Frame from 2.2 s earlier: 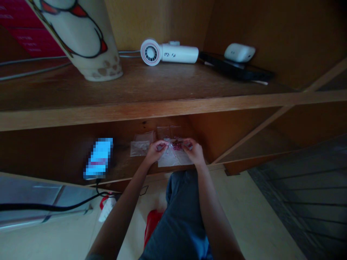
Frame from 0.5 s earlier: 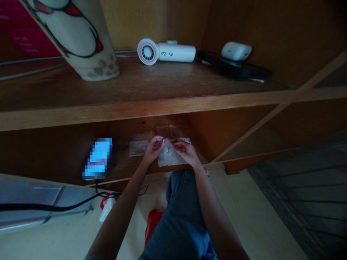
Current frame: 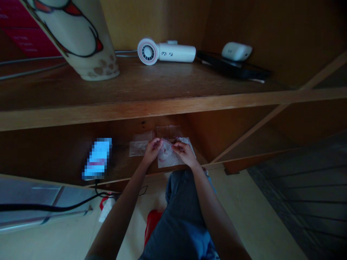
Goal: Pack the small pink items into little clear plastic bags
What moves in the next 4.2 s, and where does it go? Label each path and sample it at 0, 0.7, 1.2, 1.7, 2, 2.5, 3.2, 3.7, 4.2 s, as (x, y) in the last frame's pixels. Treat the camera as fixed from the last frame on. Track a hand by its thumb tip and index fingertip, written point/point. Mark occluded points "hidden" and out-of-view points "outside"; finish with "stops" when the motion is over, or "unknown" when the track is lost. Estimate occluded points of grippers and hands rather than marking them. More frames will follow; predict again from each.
small clear plastic bag: (166, 149) (165, 149) (165, 150) (165, 150) (165, 150) (165, 149) (167, 144) (166, 135) (176, 129)
left hand: (164, 141)/(163, 145) (163, 141)/(163, 144) (163, 142)/(163, 144) (165, 145)/(165, 145) (165, 144)/(165, 145) (166, 146)/(166, 146) (163, 143)/(163, 146) (160, 140)/(159, 137) (163, 141)/(164, 140)
right hand: (172, 147)/(172, 150) (171, 147)/(170, 150) (169, 146)/(168, 150) (167, 146)/(167, 148) (167, 146)/(166, 148) (168, 146)/(167, 149) (173, 143)/(173, 138) (172, 142)/(171, 140) (181, 135)/(178, 133)

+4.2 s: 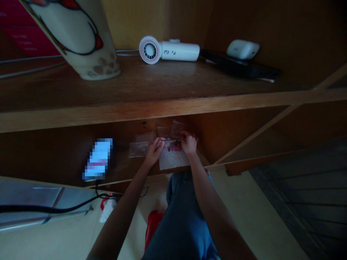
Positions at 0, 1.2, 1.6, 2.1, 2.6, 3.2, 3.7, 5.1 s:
small clear plastic bag: (138, 149) (139, 149) (143, 149) (165, 151) stops
left hand: (164, 142)/(165, 141) (143, 145)/(144, 143) (144, 145)/(146, 144) (164, 146)/(165, 147) (166, 146)/(167, 144) (164, 146)/(167, 145) (167, 150)/(170, 150) (161, 150)/(165, 148)
right hand: (182, 136)/(179, 133) (187, 140)/(185, 133) (182, 141)/(180, 139) (168, 150)/(168, 151) (171, 148)/(170, 150) (168, 151)/(169, 152) (168, 155)/(167, 155) (179, 151)/(179, 150)

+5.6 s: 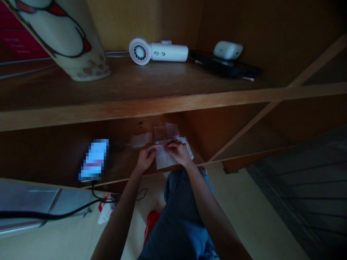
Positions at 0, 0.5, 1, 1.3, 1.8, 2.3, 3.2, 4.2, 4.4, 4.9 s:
right hand: (168, 149)/(166, 149) (171, 150)/(169, 150) (169, 149)/(169, 150) (168, 150)/(166, 150) (174, 148)/(171, 147) (182, 152)/(175, 147) (167, 150)/(164, 148) (174, 148)/(172, 147) (173, 149)/(173, 148) (173, 150)/(173, 150)

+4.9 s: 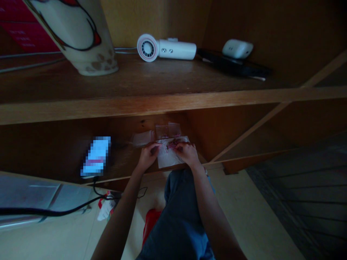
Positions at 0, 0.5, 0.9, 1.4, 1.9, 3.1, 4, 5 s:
right hand: (175, 149)/(175, 149) (176, 149)/(175, 149) (177, 148)/(175, 148) (176, 146)/(173, 146) (167, 148)/(163, 148) (174, 150)/(173, 150) (166, 149)/(165, 149) (175, 148)/(174, 147)

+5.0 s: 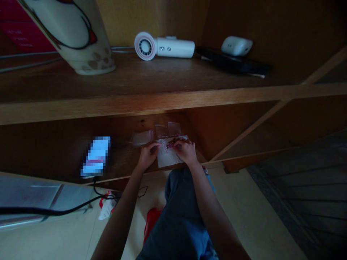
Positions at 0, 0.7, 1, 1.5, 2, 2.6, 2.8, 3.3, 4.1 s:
right hand: (174, 147)/(174, 146) (177, 146)/(176, 145) (177, 146)/(177, 146) (179, 147)/(178, 146) (177, 146)/(176, 146) (168, 147)/(166, 148) (167, 148)/(164, 148) (170, 146)/(167, 146) (183, 142)/(182, 142)

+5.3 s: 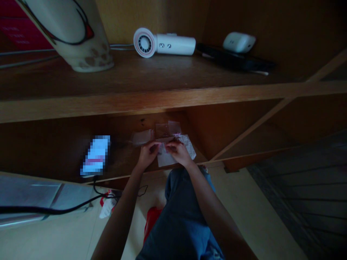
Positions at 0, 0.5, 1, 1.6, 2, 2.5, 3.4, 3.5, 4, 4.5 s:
small clear plastic bag: (163, 150) (163, 149) (161, 147) (160, 149) (162, 150) (160, 155) (159, 159) stops
left hand: (159, 147)/(162, 144) (158, 146)/(161, 144) (155, 143)/(156, 142) (156, 145)/(154, 145) (157, 145)/(155, 145) (157, 146)/(156, 148) (160, 151)/(159, 150) stops
right hand: (168, 148)/(164, 147) (173, 146)/(168, 145) (169, 148)/(166, 145) (169, 143)/(169, 148) (171, 142)/(173, 147) (166, 147)/(169, 152) (162, 150)/(162, 154) (162, 150)/(163, 156) (161, 151)/(161, 156) (162, 149)/(164, 155)

